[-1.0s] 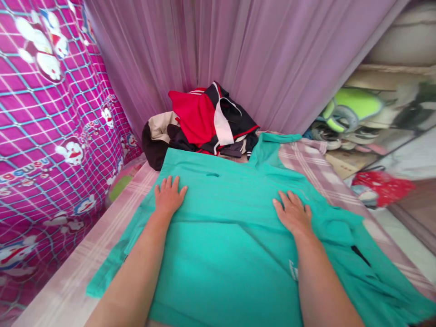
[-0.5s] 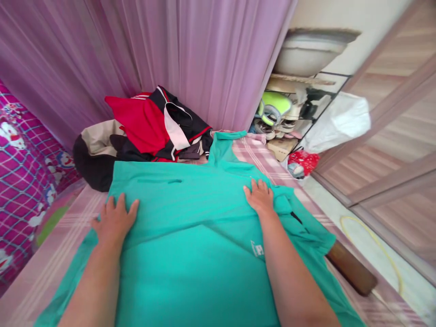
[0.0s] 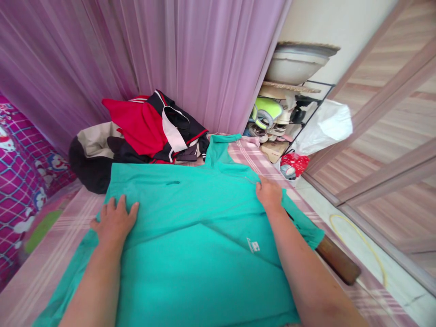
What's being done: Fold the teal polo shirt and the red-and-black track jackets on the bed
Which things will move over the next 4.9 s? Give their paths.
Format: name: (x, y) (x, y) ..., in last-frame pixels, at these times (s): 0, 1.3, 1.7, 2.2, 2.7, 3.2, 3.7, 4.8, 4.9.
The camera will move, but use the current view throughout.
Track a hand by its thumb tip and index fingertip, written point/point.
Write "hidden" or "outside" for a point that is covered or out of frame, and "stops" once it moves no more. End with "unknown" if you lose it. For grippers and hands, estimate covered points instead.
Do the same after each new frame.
left hand: (136, 201)/(123, 196) (141, 204)/(131, 194) stops
right hand: (258, 183)/(259, 177) (231, 166)/(234, 160) (227, 175)/(225, 169) (222, 176)/(224, 170) (212, 181)/(214, 171) (190, 181)/(190, 176) (202, 164)/(203, 166) (189, 178)/(189, 172) (188, 178)/(188, 172)

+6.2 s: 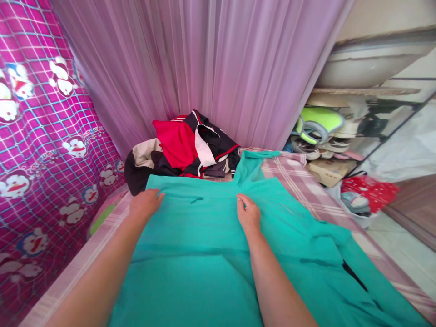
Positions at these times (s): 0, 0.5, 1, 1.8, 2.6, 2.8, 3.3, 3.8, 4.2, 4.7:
left hand: (163, 193)/(159, 192) (159, 179)/(155, 178) (177, 194)/(176, 184) (210, 190)/(207, 188) (225, 183)/(223, 182) (224, 181)/(222, 182) (230, 193)/(229, 183) (236, 195)/(234, 186) (235, 195)/(227, 183) (179, 202)/(176, 190)
right hand: (239, 199)/(233, 196) (241, 199)/(235, 196) (240, 200)/(234, 197) (240, 201)/(235, 197) (241, 199)/(235, 196) (241, 199)/(235, 196) (241, 199)/(235, 196) (242, 198)/(236, 194) (248, 201)/(251, 194) (248, 201)/(253, 194)

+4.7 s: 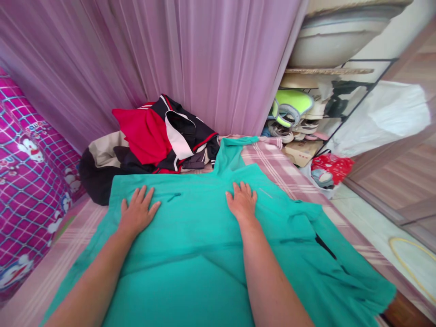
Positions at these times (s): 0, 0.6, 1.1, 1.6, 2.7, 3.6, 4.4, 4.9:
right hand: (229, 192)/(234, 183) (204, 204)/(206, 192) unknown

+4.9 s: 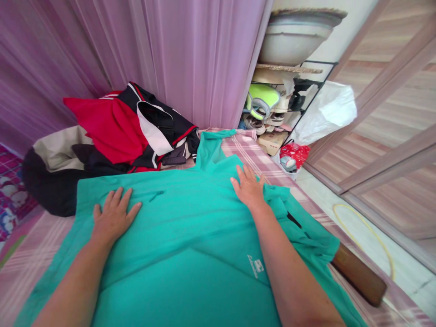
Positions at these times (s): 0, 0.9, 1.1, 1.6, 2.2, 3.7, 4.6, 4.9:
left hand: (137, 202)/(130, 190) (132, 205)/(125, 192) (113, 203)/(101, 193) (100, 202)/(89, 193) (119, 200)/(113, 187) (134, 204)/(127, 192) stops
right hand: (232, 178)/(236, 167) (222, 190)/(224, 181) (222, 190)/(224, 181) (221, 190)/(223, 181) (221, 187)/(222, 177) (224, 188)/(227, 179) stops

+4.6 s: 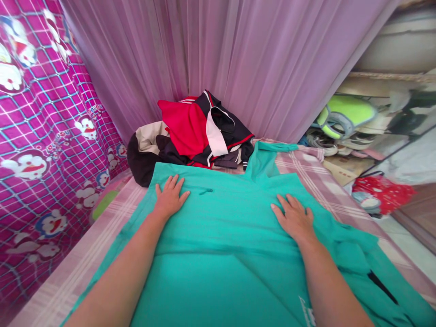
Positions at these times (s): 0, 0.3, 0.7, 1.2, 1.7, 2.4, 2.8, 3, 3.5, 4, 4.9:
left hand: (187, 191)/(184, 179) (187, 190)/(184, 179) (186, 189)/(184, 178) (188, 191)/(184, 178) (212, 248)/(209, 227) (213, 245)/(209, 225) (213, 245)/(208, 227) (213, 246)/(208, 226) (214, 246)/(208, 228) (220, 223)/(215, 209) (186, 214)/(186, 204)
right hand: (274, 205)/(277, 196) (274, 204)/(277, 196) (274, 203)/(277, 195) (277, 211)/(280, 199) (229, 231)/(233, 214) (305, 258)/(300, 241) (312, 259)/(306, 242) (292, 236)/(287, 220) (241, 226)/(239, 214) (242, 226)/(237, 217) (231, 237)/(228, 224)

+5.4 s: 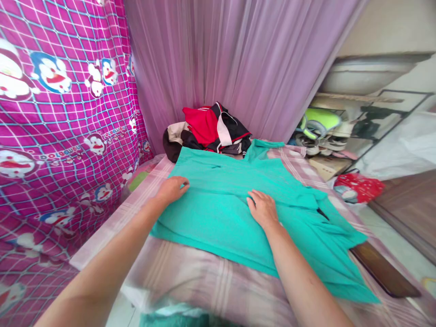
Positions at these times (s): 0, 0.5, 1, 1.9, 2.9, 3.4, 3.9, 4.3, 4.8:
left hand: (188, 186)/(188, 185) (161, 207)/(164, 201) (159, 193)/(159, 196) (157, 175)/(159, 173) (163, 199)/(162, 199) (156, 214)/(165, 215) (185, 197)/(183, 185) (188, 194)/(184, 184) (206, 199)/(203, 187)
right hand: (249, 199)/(247, 194) (264, 211)/(261, 205) stops

